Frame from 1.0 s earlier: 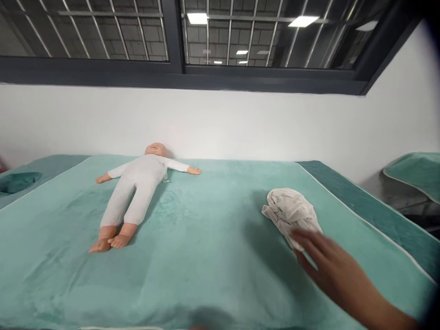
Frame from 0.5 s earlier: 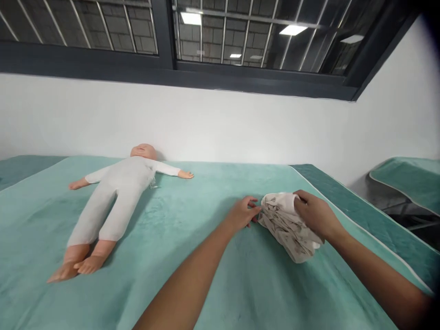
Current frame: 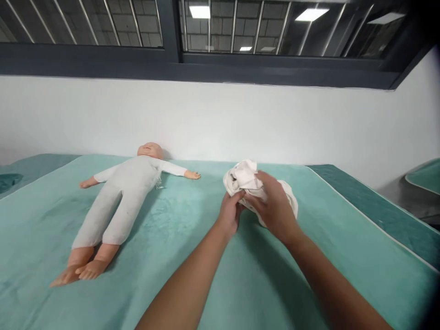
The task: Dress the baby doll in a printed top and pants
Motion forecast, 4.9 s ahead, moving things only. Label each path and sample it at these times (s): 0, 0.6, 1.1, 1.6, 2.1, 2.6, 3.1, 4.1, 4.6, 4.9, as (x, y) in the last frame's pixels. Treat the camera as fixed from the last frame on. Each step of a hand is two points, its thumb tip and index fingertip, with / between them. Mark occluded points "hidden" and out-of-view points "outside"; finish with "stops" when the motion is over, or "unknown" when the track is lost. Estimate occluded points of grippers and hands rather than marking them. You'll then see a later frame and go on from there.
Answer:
white printed baby top: (241, 181) (235, 194) (233, 201) (234, 202) (233, 201) (233, 201) (233, 204) (228, 206) (249, 231) (256, 258)
white printed baby pants: (278, 192) (264, 194) (324, 190) (276, 233) (298, 250) (269, 250) (323, 265) (350, 278) stops
left hand: (247, 191)/(245, 180) (218, 179)/(226, 177) (215, 180)/(216, 180) (218, 184)/(216, 183) (212, 185)/(208, 179) (211, 184)/(208, 179) (213, 188)/(212, 183) (205, 195)/(207, 185) (222, 188)/(230, 172) (208, 184)/(228, 166)
right hand: (251, 192)/(256, 175) (284, 201)/(271, 191) (355, 202)/(323, 178) (262, 211)/(267, 198) (300, 254)/(303, 250) (279, 260)/(271, 239) (319, 291)/(318, 258) (246, 191)/(247, 195) (248, 189)/(250, 187) (275, 171)/(271, 158)

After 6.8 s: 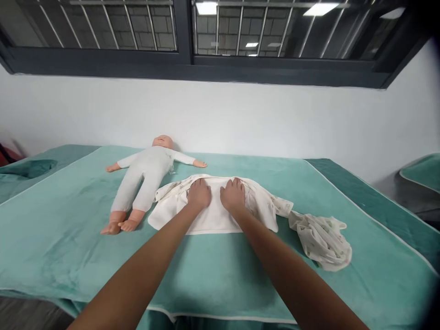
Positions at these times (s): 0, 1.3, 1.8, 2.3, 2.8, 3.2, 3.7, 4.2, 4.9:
white printed baby top: (215, 205) (225, 191) (225, 193) (227, 195) stops
left hand: (208, 185)/(205, 181) (223, 186)/(220, 178) (223, 186)/(220, 179) (223, 186)/(220, 179) (224, 186)/(219, 178) stops
right hand: (225, 186)/(231, 180) (233, 209)/(235, 197) (252, 216)/(249, 218) (221, 226)/(222, 224) (204, 225)/(204, 220) (196, 224)/(192, 224) (230, 225)/(232, 227) (277, 193)/(281, 191) (274, 182)/(272, 175)

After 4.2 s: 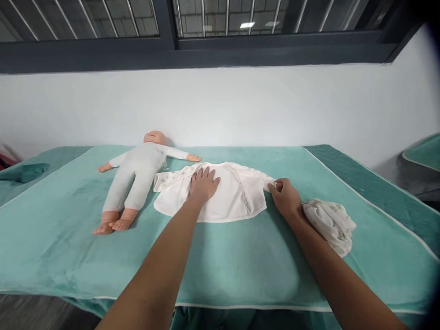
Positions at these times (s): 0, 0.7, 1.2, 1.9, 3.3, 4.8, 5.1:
baby doll: (142, 161) (142, 161) (142, 161) (142, 161) (141, 166) (218, 180) (215, 185)
left hand: (219, 178)/(215, 170) (219, 177)/(215, 171) (217, 178)/(214, 171) (208, 183)/(203, 174) (130, 167)/(133, 165) (205, 176)/(211, 175) (201, 178)/(204, 176)
right hand: (272, 184)/(276, 182) (269, 174)/(267, 166) (235, 181)/(233, 171) (224, 195)/(231, 183) (173, 162)/(177, 153) (219, 151)/(225, 146) (189, 174)/(191, 168)

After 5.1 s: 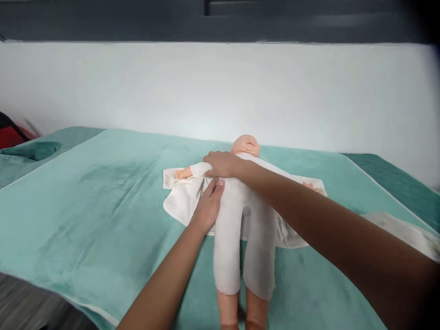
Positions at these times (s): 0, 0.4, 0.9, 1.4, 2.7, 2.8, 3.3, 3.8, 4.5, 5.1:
baby doll: (241, 192) (245, 193) (244, 198) (241, 198) (248, 191) (248, 191) (257, 188) (248, 192) (245, 195) (245, 195)
white printed baby top: (191, 200) (208, 208) (207, 207) (207, 202) (196, 184) (196, 183) (203, 183) (211, 181) (235, 176) (235, 176)
left hand: (223, 181)/(225, 177) (203, 181)/(204, 171) (185, 175)/(188, 177) (200, 185)/(200, 185) (222, 181)/(223, 182) (223, 181)/(225, 182) (229, 168)/(231, 173) (246, 159)/(245, 164) (279, 195)/(290, 199) (206, 229)/(208, 229)
right hand: (206, 172)/(208, 165) (210, 167)/(213, 163) (207, 177)/(215, 173) (205, 174)/(212, 171) (250, 157)/(245, 154) (273, 158)/(271, 159) (273, 168)/(275, 163) (259, 177)/(257, 164) (264, 174)/(260, 167) (264, 177)/(256, 170)

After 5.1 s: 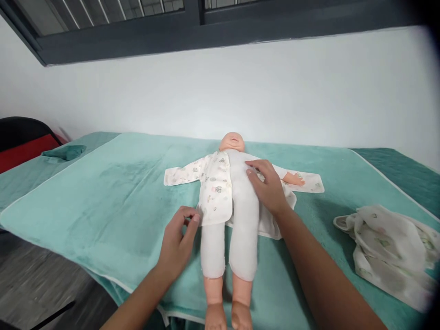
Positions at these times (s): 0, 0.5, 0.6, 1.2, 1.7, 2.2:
left hand: (196, 216)/(199, 217) (180, 182)/(180, 168) (179, 179)/(180, 165) (172, 173)/(174, 158) (170, 178)/(171, 162) (163, 177)/(167, 168)
right hand: (252, 171)/(245, 164) (244, 175)/(240, 167) (239, 171)/(233, 164) (221, 159)/(215, 160) (236, 156)/(228, 151) (236, 154)/(231, 153)

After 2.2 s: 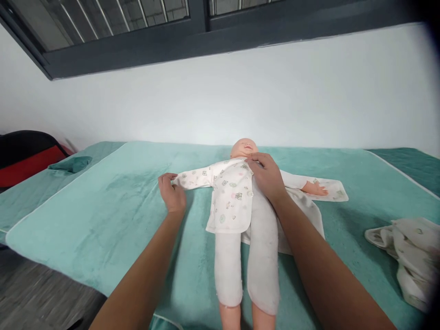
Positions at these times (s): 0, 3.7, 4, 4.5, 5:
baby doll: (256, 196) (250, 195) (248, 199) (232, 172) (243, 195)
white printed baby top: (230, 192) (285, 209) (288, 209) (283, 203) (277, 197)
left hand: (173, 188)/(177, 178) (285, 175)/(287, 166) (278, 174)/(283, 169) (265, 178)/(268, 172) (281, 164)/(282, 160)
right hand: (251, 162)/(246, 161) (300, 164)/(299, 153) (303, 162)/(290, 164) unknown

